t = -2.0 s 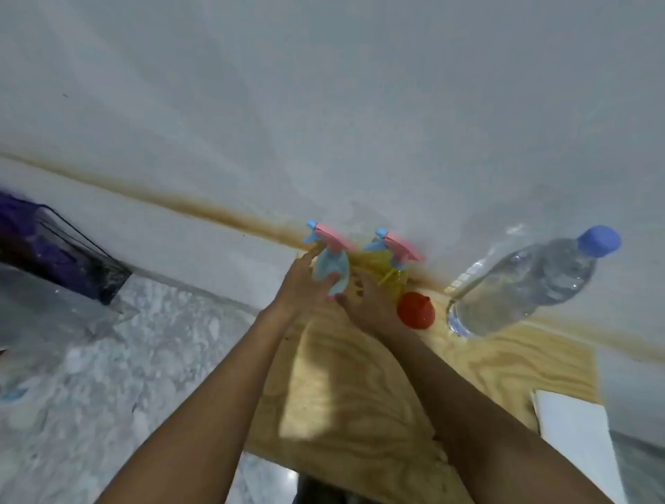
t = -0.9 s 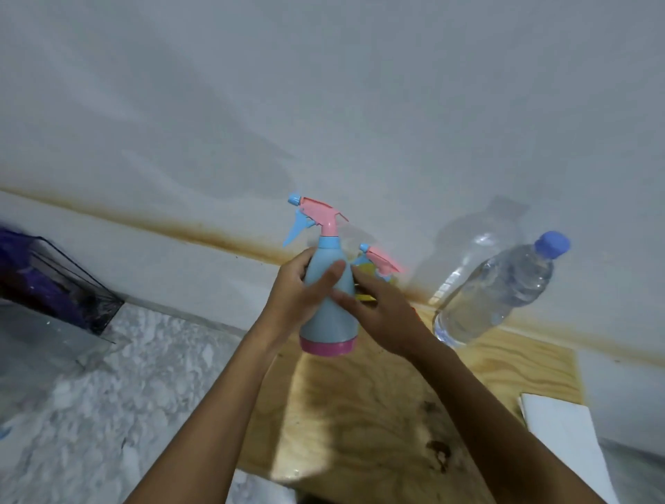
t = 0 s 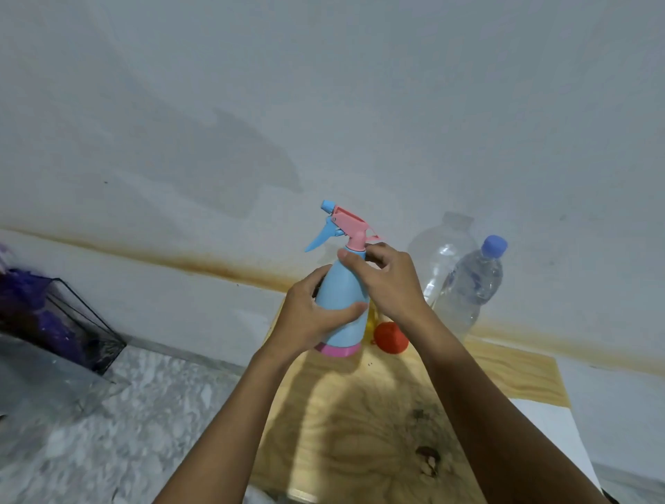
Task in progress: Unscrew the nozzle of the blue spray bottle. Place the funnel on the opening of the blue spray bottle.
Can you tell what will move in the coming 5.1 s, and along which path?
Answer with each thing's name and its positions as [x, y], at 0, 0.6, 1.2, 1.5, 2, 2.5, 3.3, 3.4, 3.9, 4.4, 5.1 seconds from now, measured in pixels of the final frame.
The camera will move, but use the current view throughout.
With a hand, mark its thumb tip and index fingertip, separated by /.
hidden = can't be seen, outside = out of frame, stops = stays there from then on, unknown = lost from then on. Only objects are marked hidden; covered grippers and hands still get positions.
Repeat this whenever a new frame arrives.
blue spray bottle body: [342, 306] [337, 304] [337, 306] [335, 304] [336, 309] [337, 315] [344, 362] [347, 368] [347, 380] stops
pink and blue spray nozzle with tube: [349, 225] [346, 222] [359, 224] [350, 219] [339, 228] [398, 190] [393, 327] [391, 337] [378, 358] stops
left hand: [365, 305]/[347, 269] [359, 300]/[346, 270] [365, 301]/[348, 265] [362, 302]/[346, 267] [363, 307]/[343, 268] [358, 318]/[338, 278] [362, 372]/[342, 338] [364, 380]/[345, 346] [363, 395]/[344, 360] [362, 386]/[349, 361] [363, 392]/[350, 365]
right hand: [341, 250]/[342, 257] [348, 248]/[350, 242] [346, 240]/[342, 239] [343, 239]/[351, 235] [345, 254]/[345, 248] [385, 212]/[381, 212] [388, 344]/[394, 355] [385, 354]/[388, 364] [374, 374]/[375, 381] [389, 346]/[405, 343] [397, 327]/[396, 325]

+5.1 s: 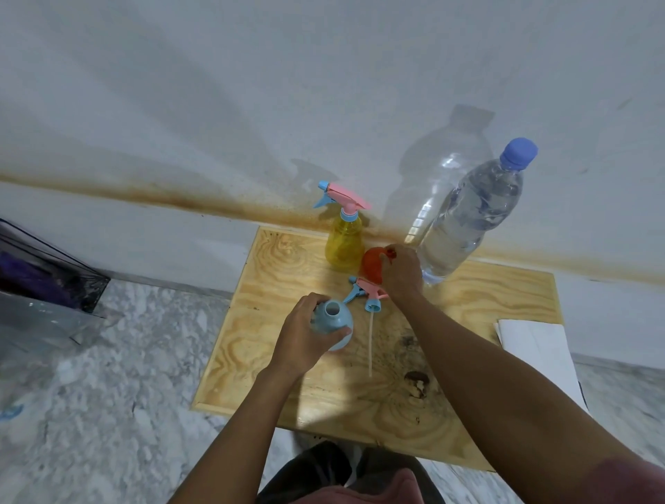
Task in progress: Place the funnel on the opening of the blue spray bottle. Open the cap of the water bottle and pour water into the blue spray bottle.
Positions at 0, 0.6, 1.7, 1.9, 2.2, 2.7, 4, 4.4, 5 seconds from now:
red funnel: [376, 264] [381, 270] [329, 260] [343, 271] [336, 289] [338, 301] hidden hidden [337, 304]
clear plastic water bottle: [471, 216] [471, 216] [471, 216] [471, 216] [471, 216] [471, 216] [473, 222] [481, 226] [483, 296]
blue bottle cap: [519, 154] [519, 154] [519, 154] [519, 154] [519, 154] [519, 154] [521, 153] [531, 164] [538, 244]
left hand: [349, 331]/[333, 304] [356, 333]/[327, 286] [314, 273]/[322, 280] [325, 269]/[307, 260] [314, 272]/[310, 261] [317, 286]/[311, 273] [517, 209]/[487, 171] [516, 218]/[501, 178] [521, 297]/[507, 247]
right hand: [387, 255]/[386, 252] [405, 261]/[400, 260] [350, 261]/[354, 248] [373, 267]/[354, 259] [359, 272]/[346, 258] [353, 276]/[351, 264] [454, 243]/[483, 209] [459, 239]/[487, 215] [459, 313]/[488, 276]

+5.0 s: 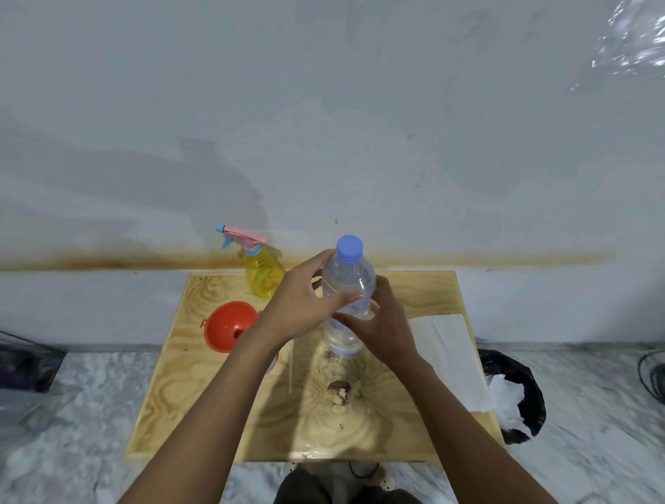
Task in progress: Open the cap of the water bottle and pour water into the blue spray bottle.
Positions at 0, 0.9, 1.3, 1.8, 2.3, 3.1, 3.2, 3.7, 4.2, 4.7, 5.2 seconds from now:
clear plastic water bottle: [348, 298] [352, 318] [353, 321] [354, 320] [353, 318] [355, 318] [356, 318] [360, 314] [359, 311] [355, 309] [354, 301]
blue bottle cap: [349, 248] [355, 260] [353, 256] [356, 257] [354, 259] [367, 241] [388, 248] [393, 353] [394, 357] [389, 365] [389, 365]
left hand: [360, 293]/[350, 255] [375, 289]/[352, 253] [373, 291]/[356, 261] [374, 290]/[359, 260] [372, 289]/[351, 253] [371, 292]/[354, 253] [370, 292]/[355, 257] [370, 292]/[358, 260] [371, 293]/[348, 256] [368, 290]/[354, 255] [360, 289]/[345, 256]
right hand: [331, 316]/[358, 281] [336, 258]/[348, 240] [339, 256]/[339, 236] [335, 259]/[348, 245] [343, 270]/[331, 232] [355, 249]/[344, 226] [376, 256]/[368, 227] [387, 358]/[386, 345] [379, 356]/[388, 332] [338, 313]/[359, 266] [331, 309]/[354, 259]

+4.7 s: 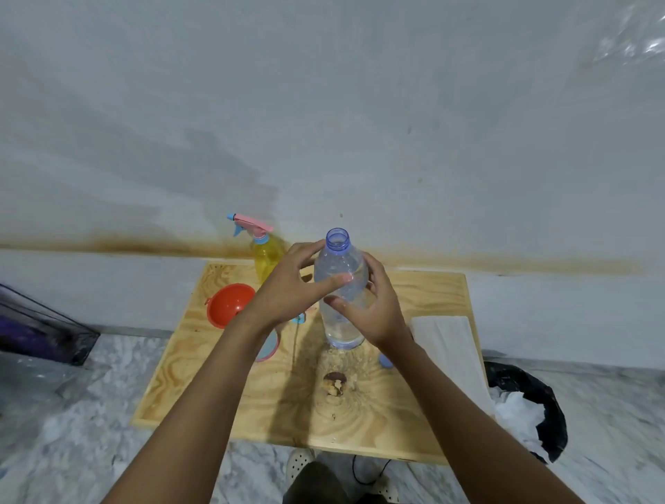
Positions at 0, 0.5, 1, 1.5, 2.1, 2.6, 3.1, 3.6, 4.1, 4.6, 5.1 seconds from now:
clear plastic water bottle: [341, 291] [341, 286] [326, 285] [297, 334] [286, 354] [286, 366] [298, 370] [300, 372] [305, 375] stops
left hand: [352, 272]/[345, 241] [345, 272]/[337, 242] [298, 260]/[292, 230] [217, 294]/[214, 282] [215, 296]/[220, 292] stops
right hand: [328, 298]/[354, 255] [322, 294]/[350, 249] [306, 277]/[337, 232] [273, 314]/[291, 261] [254, 330]/[268, 281] [250, 334]/[259, 294] [256, 335]/[263, 304] [257, 336]/[265, 307] [262, 337]/[263, 312] [257, 339]/[265, 312] [257, 339]/[263, 313]

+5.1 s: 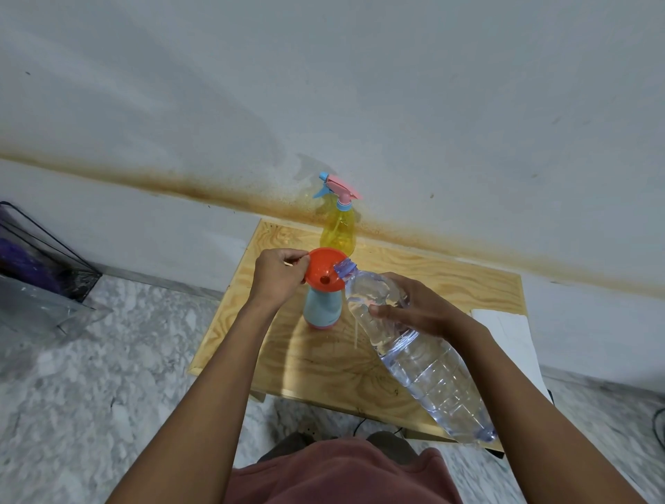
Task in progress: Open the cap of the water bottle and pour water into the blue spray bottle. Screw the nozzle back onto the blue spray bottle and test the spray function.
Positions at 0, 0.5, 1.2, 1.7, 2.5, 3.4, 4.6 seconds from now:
red funnel: [326, 269] [325, 269] [324, 270] [328, 269] [331, 267] [332, 268] [366, 284]
clear plastic water bottle: [417, 351] [416, 351] [415, 347] [409, 311] [428, 252] [434, 255] [434, 255]
left hand: [306, 256]/[308, 253] [306, 256]/[307, 253] [304, 257]/[306, 254] [305, 256]/[308, 254] [305, 256]/[307, 254] [305, 256]/[306, 253] [331, 296]/[324, 276]
right hand: [368, 307]/[363, 283] [368, 306]/[362, 282] [366, 303]/[363, 277] [397, 275]/[408, 236] [422, 231]/[465, 211] [389, 261]/[397, 254] [388, 295]/[392, 293]

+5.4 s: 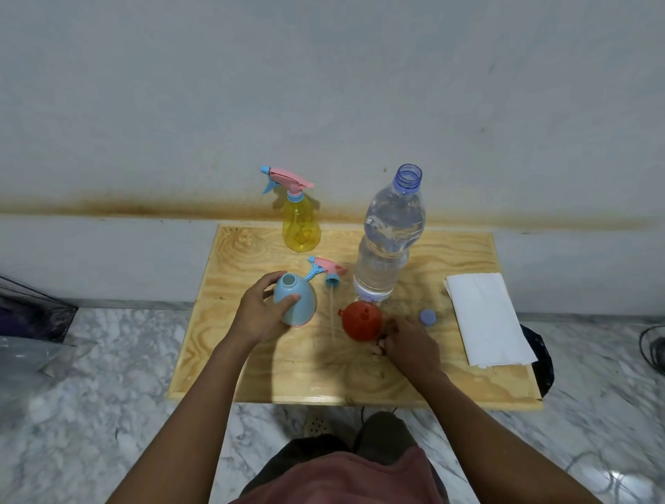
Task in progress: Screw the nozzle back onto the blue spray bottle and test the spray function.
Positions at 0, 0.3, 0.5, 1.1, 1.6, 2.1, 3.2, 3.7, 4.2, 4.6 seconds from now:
blue spray bottle body: [295, 299] [295, 300] [294, 299] [293, 297] [293, 296] [287, 297] [290, 299] [291, 293] [286, 273] [287, 266]
pink and blue spray nozzle with tube: [326, 268] [326, 268] [326, 268] [323, 267] [322, 266] [309, 237] [296, 221] [286, 235] [286, 193] [277, 181]
left hand: [298, 294]/[290, 274] [299, 293]/[290, 273] [298, 293]/[289, 273] [301, 304]/[288, 274] [307, 312]/[290, 278] [304, 308]/[286, 279] [308, 312]/[287, 279] [306, 302]/[285, 270] [306, 280]/[288, 247] [308, 271]/[288, 234]
right hand: [391, 331]/[390, 326] [355, 322]/[373, 306] [358, 322]/[375, 304] [323, 282]/[331, 276] [326, 280]/[327, 283] [312, 254]/[319, 242] [293, 243]/[298, 227] [286, 256]/[285, 241] [287, 228]/[286, 219] [291, 207]/[288, 203]

